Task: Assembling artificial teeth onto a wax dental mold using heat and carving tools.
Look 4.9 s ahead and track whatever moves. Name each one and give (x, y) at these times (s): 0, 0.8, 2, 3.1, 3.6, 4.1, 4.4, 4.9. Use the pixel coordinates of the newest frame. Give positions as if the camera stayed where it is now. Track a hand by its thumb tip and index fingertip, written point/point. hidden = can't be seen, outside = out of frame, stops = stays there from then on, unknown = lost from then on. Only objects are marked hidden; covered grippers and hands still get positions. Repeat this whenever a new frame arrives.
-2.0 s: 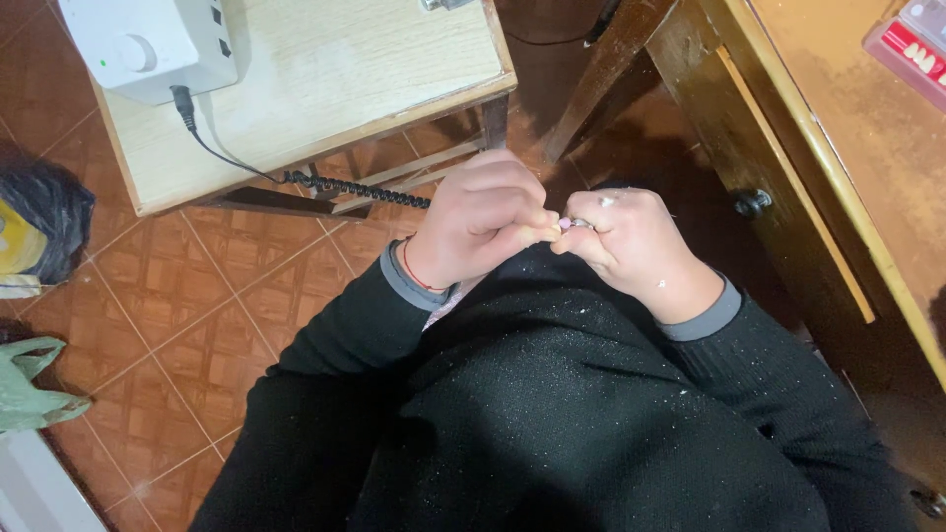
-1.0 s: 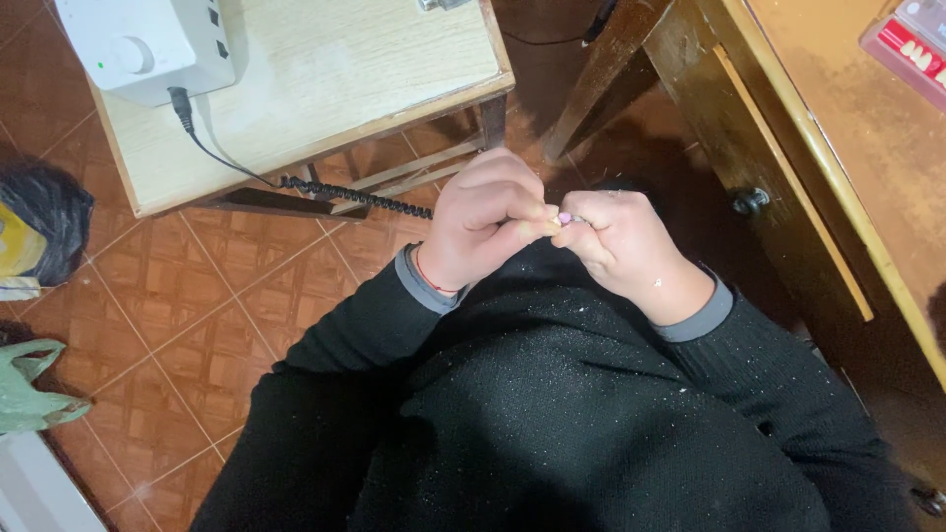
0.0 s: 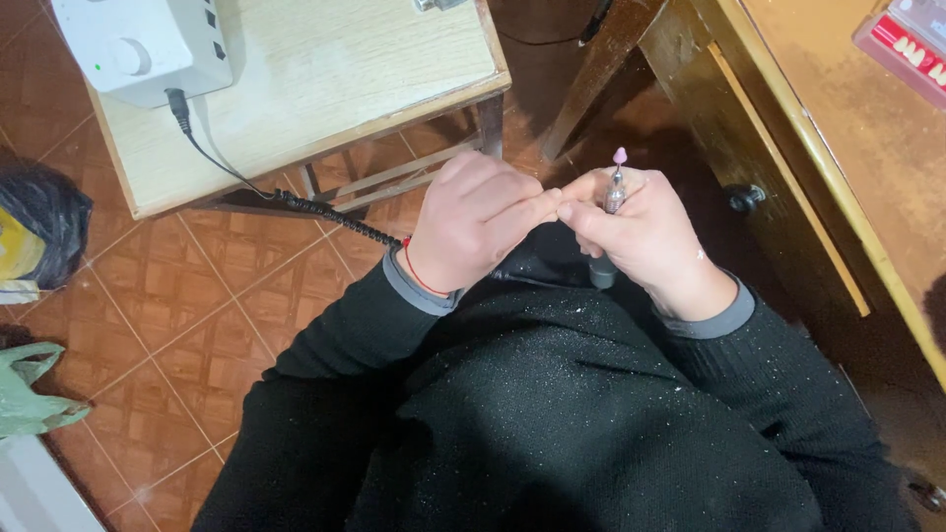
dark rotary handpiece with pink bit: (609, 222) (632, 213) (291, 78) (292, 40) stops
hinged dental mold with red wax gums: hidden hidden outside outside outside outside outside (925, 348)
left hand: (551, 220)/(555, 199) (283, 58)/(279, 59) (343, 128)/(342, 132) (736, 102)/(689, 115) outside outside outside outside
right hand: (561, 213)/(555, 215) (578, 197)/(612, 176) (528, 204)/(543, 153) (660, 496)/(657, 491) outside outside outside outside

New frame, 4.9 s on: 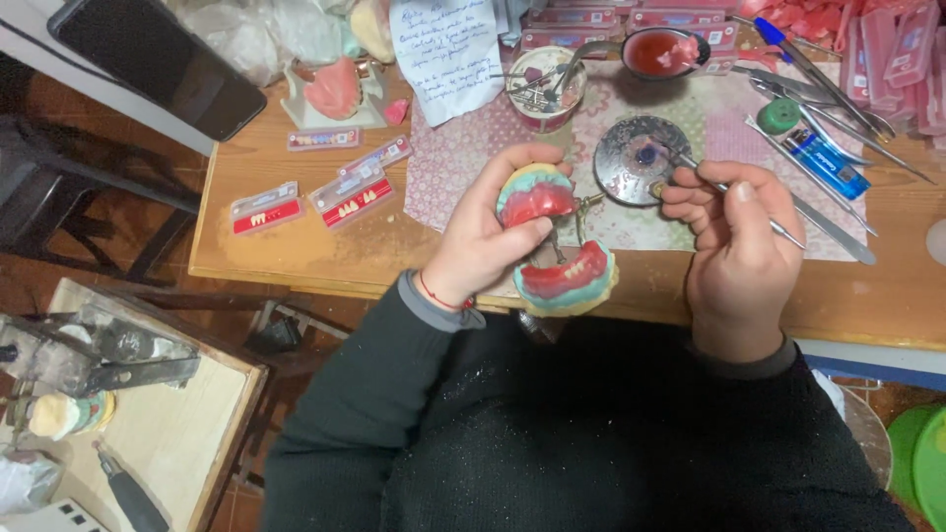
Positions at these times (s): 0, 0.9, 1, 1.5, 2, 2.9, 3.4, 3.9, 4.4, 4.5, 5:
metal wax spatula: (739, 199) (715, 194) (715, 195) (713, 198) (712, 199) (712, 197) (553, 259) stops
left hand: (549, 229)/(558, 157) (552, 237)/(547, 167) (551, 238)/(545, 168) (549, 239)/(546, 169) (547, 238)/(545, 169) stops
right hand: (748, 182)/(714, 169) (739, 190)/(703, 179) (739, 188)/(701, 183) (739, 190)/(704, 185) (738, 193)/(703, 186) (735, 193)/(704, 187) (586, 305)/(571, 260) (564, 302)/(550, 271) (564, 298)/(547, 266) (569, 295)/(551, 263) (575, 288)/(554, 262)

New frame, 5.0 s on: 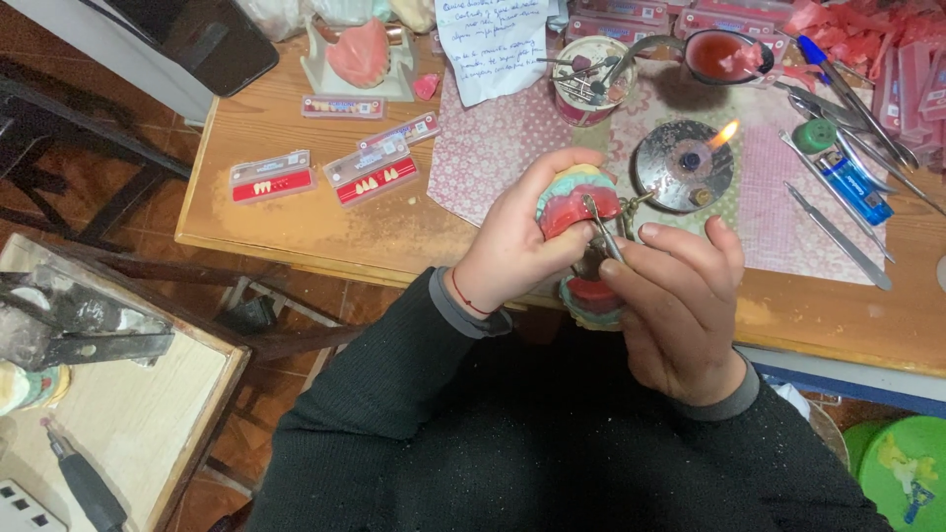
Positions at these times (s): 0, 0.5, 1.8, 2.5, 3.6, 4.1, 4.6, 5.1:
small ivory artificial tooth: hidden hidden hidden hidden (664, 214) (598, 251) (603, 265) (601, 267)
hinged dental mold with red wax gums: (588, 245) (583, 231) (564, 228) (564, 228) (567, 222) (572, 243) (580, 257) (579, 261)
metal wax spatula: (621, 263) (858, 112) (782, 240) (786, 230) stops
left hand: (589, 230)/(596, 160) (580, 214)/(601, 146) (382, 209)/(378, 210) (490, 260)/(494, 251) (582, 242)/(601, 127) (585, 241)/(608, 159) (599, 257)/(618, 180) (605, 269)/(620, 187)
right hand: (629, 293)/(613, 264) (871, 118)/(850, 101) (794, 245)/(795, 233) (632, 317)/(650, 304) (669, 219)/(683, 209) (599, 261)/(614, 257) (588, 274)/(607, 281) (580, 280)/(607, 285)

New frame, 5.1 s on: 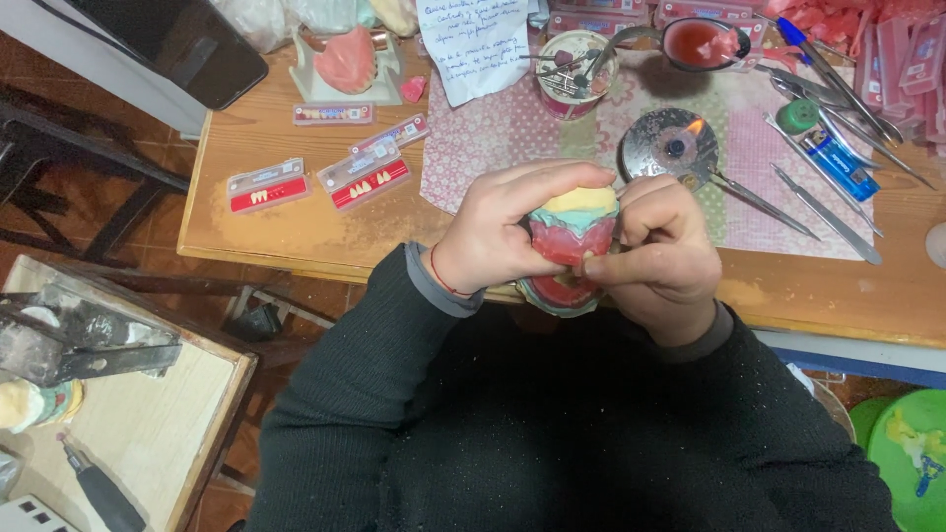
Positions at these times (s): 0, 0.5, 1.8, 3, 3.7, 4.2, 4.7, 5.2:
small ivory artificial tooth: (587, 256) (586, 258) (591, 251) (588, 252) (589, 249) (588, 252) (591, 242) (589, 195)
hinged dental mold with red wax gums: (568, 251) (567, 253) (568, 246) (567, 248) (566, 247) (567, 248) (566, 242) (566, 214)
left hand: (592, 258)/(601, 175) (591, 260)/(600, 180) (591, 249)/(597, 171) (590, 248)/(596, 172) (589, 246)/(595, 170) (589, 248)/(595, 172) (587, 244)/(595, 165) (569, 218)/(584, 126)
right hand: (567, 270)/(593, 273) (568, 271)/(594, 273) (583, 262)/(596, 258) (587, 263)/(588, 257) (580, 261)/(588, 254) (583, 263)/(594, 257) (577, 257)/(624, 233) (571, 297)/(617, 166)

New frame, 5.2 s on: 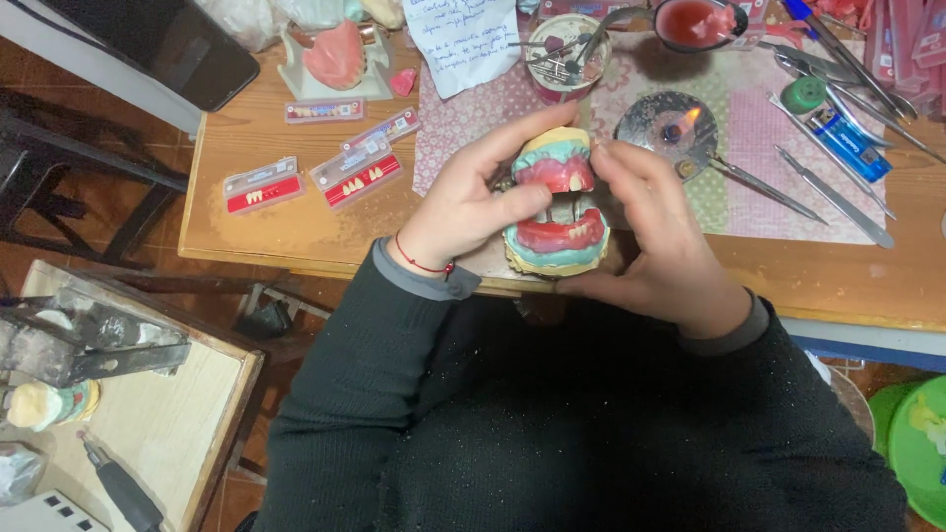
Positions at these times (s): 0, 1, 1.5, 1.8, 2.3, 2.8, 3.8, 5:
small ivory artificial tooth: (575, 182) (579, 227) (576, 230) (576, 230) (575, 230) (575, 229) (576, 229) (585, 177)
hinged dental mold with red wax gums: (556, 202) (562, 222) (561, 223) (560, 222) (560, 223) (559, 224) (558, 223) (576, 206)
left hand: (554, 206)/(567, 111) (547, 230)/(581, 180) (547, 230)/(579, 179) (547, 232)/(577, 181) (552, 233)/(579, 181) (551, 234)/(578, 181) (551, 235)/(578, 180) (562, 201)/(580, 136)
right hand: (563, 287)/(601, 151) (562, 287)/(593, 193) (564, 286)/(596, 218) (562, 286)/(592, 217) (561, 284)/(589, 219) (563, 286)/(588, 221) (566, 284)/(590, 219) (621, 267)/(651, 236)

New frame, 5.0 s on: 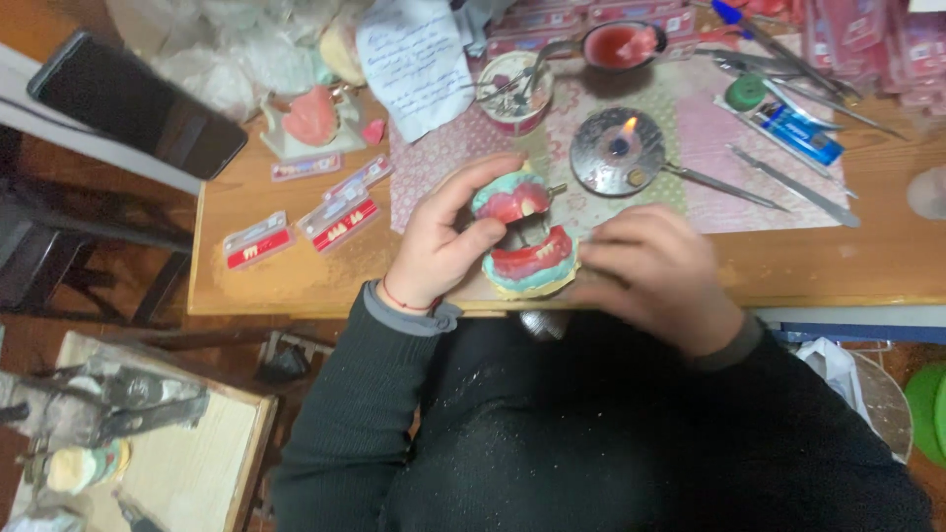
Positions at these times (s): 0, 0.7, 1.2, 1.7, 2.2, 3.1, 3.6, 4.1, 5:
small ivory artificial tooth: (528, 207) (532, 209) (516, 208) (514, 211) (509, 213) (508, 225) (515, 229) (513, 226) (532, 208)
metal wax spatula: (724, 186) (721, 182) (727, 75) (726, 73) (739, 100) (719, 141) (610, 234) (612, 249) (715, 169)
left hand: (509, 231)/(518, 171) (537, 233)/(535, 160) (532, 217)/(512, 155) (535, 221)/(514, 156) (532, 221)/(509, 158) (527, 226)/(500, 166) (532, 236)/(505, 168) (530, 233)/(503, 166) (535, 223)/(536, 159)
right hand: (579, 284)/(598, 253) (687, 196)/(704, 163) (759, 64)/(717, 63) (764, 60)/(722, 65) (772, 86)/(734, 89) (757, 133)/(727, 148) (629, 226)/(610, 225) (621, 241)/(613, 235) (706, 151)/(685, 135)

